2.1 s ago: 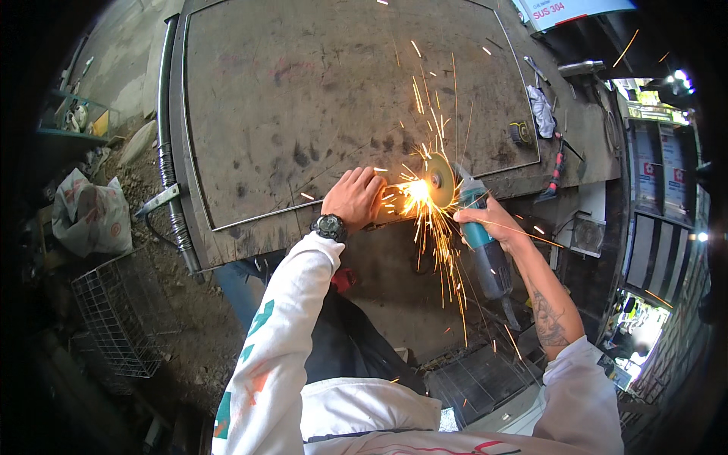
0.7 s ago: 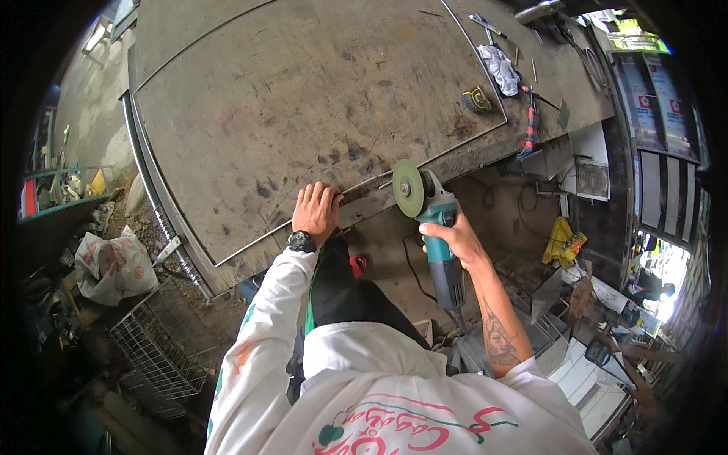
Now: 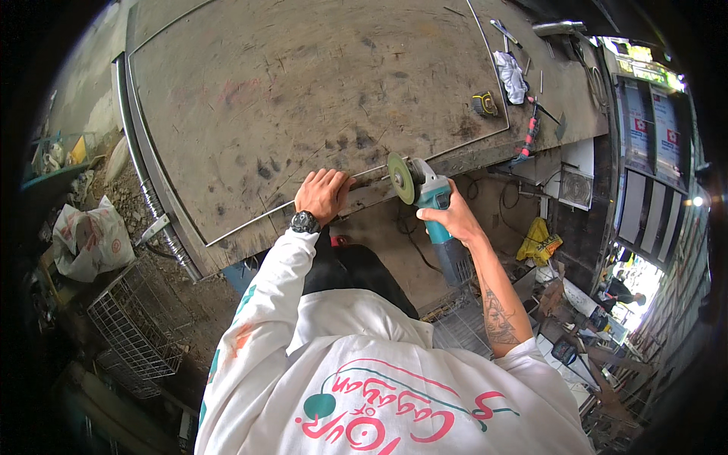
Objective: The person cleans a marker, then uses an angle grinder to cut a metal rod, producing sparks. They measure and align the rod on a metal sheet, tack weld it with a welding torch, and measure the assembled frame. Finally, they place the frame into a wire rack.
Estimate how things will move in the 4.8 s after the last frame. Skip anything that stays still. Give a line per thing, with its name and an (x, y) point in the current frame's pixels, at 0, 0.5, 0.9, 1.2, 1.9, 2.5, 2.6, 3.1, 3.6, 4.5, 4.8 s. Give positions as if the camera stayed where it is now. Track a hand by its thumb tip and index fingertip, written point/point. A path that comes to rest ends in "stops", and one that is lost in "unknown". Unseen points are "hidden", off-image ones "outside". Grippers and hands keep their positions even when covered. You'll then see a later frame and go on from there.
teal angle grinder: (433, 209) (427, 200) (422, 211) (424, 196) (511, 220) (570, 154) (577, 146) (548, 103) (560, 106) stops
rectangular metal rod frame: (362, 174) (363, 172) (364, 172) (363, 172) (370, 176) (370, 176) (370, 176) (370, 176) (370, 175) (373, 181) (374, 189)
left hand: (351, 182)/(344, 179) (351, 182)/(343, 178) (349, 181)/(341, 179) (348, 181)/(341, 179) (401, 211)/(389, 201) (546, 210)/(530, 179) (532, 189)/(511, 174) (352, 254)/(337, 253) (338, 205)/(328, 188) (338, 196)/(332, 189) (342, 202)/(335, 197)
right hand: (421, 213)/(432, 182) (412, 203)/(425, 173) (412, 208)/(411, 196) (414, 195)/(412, 172) (522, 224)/(487, 214) (552, 160)/(555, 157) (562, 151)/(565, 149) (538, 104)/(540, 107) (539, 99)/(536, 95) (443, 160)/(446, 154) (447, 167)/(453, 164)

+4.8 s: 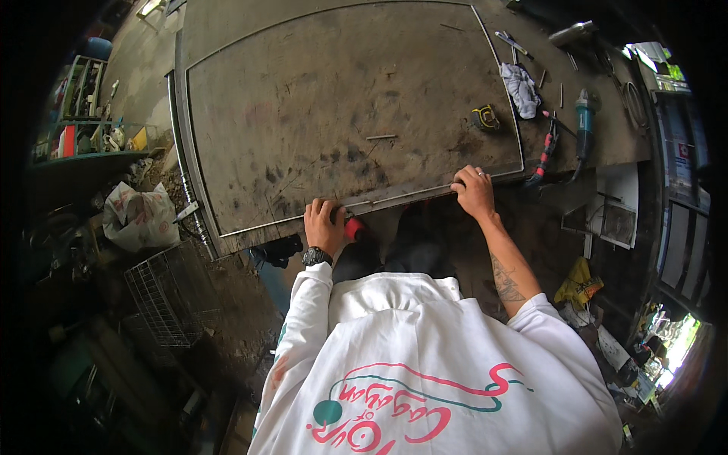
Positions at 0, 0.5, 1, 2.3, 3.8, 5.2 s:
left hand: (342, 210)/(336, 205) (345, 205)/(339, 201) (345, 208)/(340, 203) (324, 204)/(316, 203) (317, 209)/(307, 208) (335, 220)/(325, 217)
right hand: (453, 186)/(458, 183) (453, 183)/(459, 180) (457, 183)/(461, 180) (453, 174)/(458, 171) (443, 174)/(449, 172) (455, 182)/(461, 179)

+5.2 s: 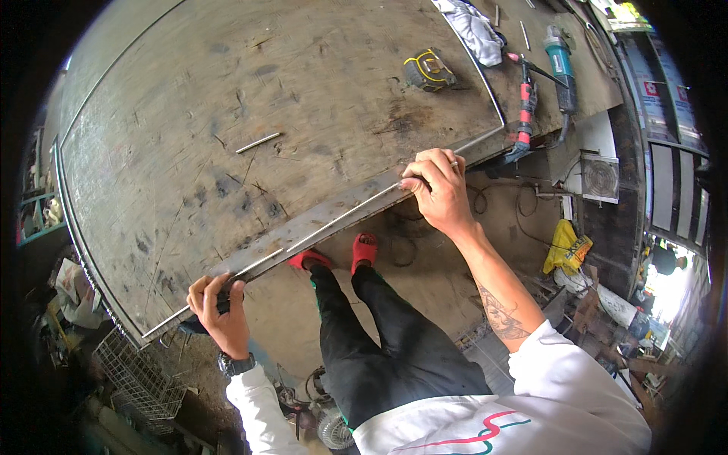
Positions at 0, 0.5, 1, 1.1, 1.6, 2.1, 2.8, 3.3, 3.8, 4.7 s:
rectangular metal rod frame: (290, 248) (294, 232) (299, 237) (296, 239) (307, 230) (314, 231) (315, 227) (326, 219) (316, 222) (313, 221)
white and black rag: (473, 31) (473, 31) (526, 5) (529, 4) (519, 5) stops
left hand: (238, 283)/(225, 282) (247, 270)/(237, 267) (245, 270)/(236, 264) (243, 274)/(233, 269) (245, 268)/(237, 264) (255, 268)/(247, 264) stops
right hand: (400, 181)/(408, 174) (404, 181)/(415, 176) (532, 12)/(540, 11) (524, 9)/(543, 11) (433, 170)/(435, 163) (441, 162)/(443, 158) stops

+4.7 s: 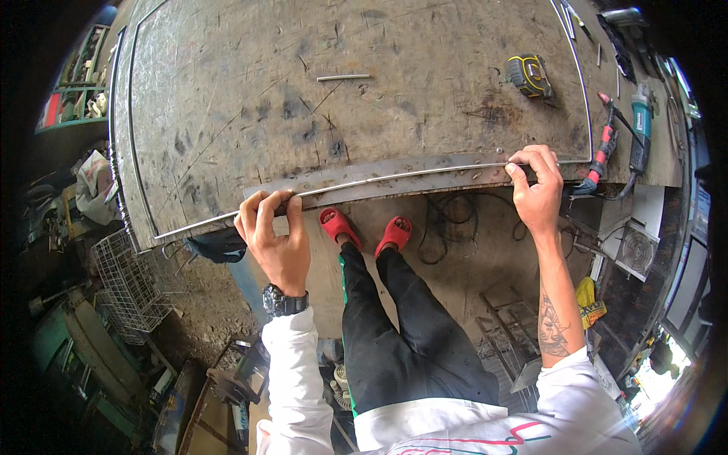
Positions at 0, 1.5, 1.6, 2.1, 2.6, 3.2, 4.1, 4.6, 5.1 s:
red and black welding torch: (604, 142) (604, 142) (604, 142) (604, 142) (604, 142) (604, 142) (604, 142) (608, 148) (591, 174)
right hand: (512, 165)/(516, 162) (437, 190)/(441, 179) (433, 181)/(438, 175) (434, 178)/(441, 171) (435, 176)/(443, 170) (435, 174)/(441, 168) (497, 161)/(507, 148) (597, 150)/(603, 158) (603, 165)/(613, 157)

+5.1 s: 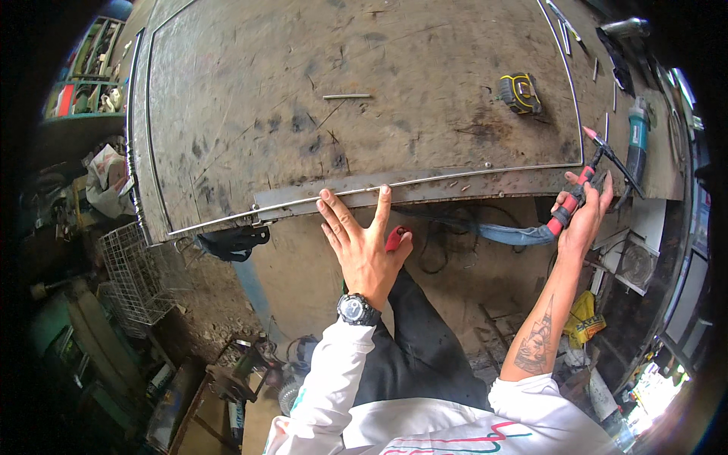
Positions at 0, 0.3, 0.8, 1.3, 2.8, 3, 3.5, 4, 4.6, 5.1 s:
red and black welding torch: (580, 187) (555, 181) (487, 193) (431, 206) (430, 206) (430, 205) (476, 208) (427, 235) (416, 238) (412, 241)
right hand: (592, 177)/(603, 170) (566, 171)/(580, 155) (498, 187)/(510, 148) (440, 212)/(441, 175) (436, 211)/(435, 174) (438, 209)/(437, 170) (477, 211)/(493, 177) (430, 240)/(447, 200) (420, 242)/(440, 202) (414, 246)/(434, 211)

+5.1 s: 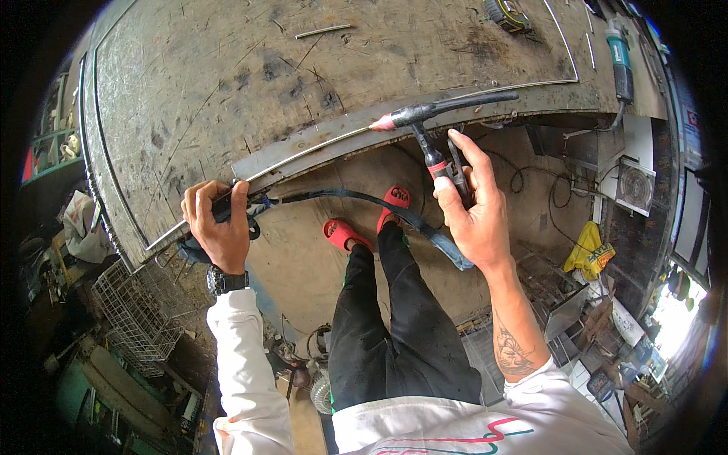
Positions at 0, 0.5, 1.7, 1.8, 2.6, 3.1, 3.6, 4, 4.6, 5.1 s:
red and black welding torch: (439, 172) (433, 176) (435, 178) (434, 178) (430, 181) (427, 183) (427, 183) (428, 183) (477, 206) (511, 225)
left hand: (244, 183)/(223, 188) (241, 183)/(222, 187) (244, 182)/(223, 187) (245, 183)/(224, 188) (244, 182)/(223, 188) (244, 182)/(223, 186) (244, 182)/(223, 186) (242, 182)/(222, 186) (237, 184)/(219, 187) (234, 197)/(225, 192)
right hand: (439, 182)/(451, 138) (431, 189)/(446, 144) (432, 190)/(455, 146) (432, 191)/(454, 145) (428, 195)/(452, 151) (426, 194)/(447, 152) (424, 196)/(448, 152) (423, 196)/(450, 152) (421, 196)/(439, 157) (509, 228)/(536, 196)

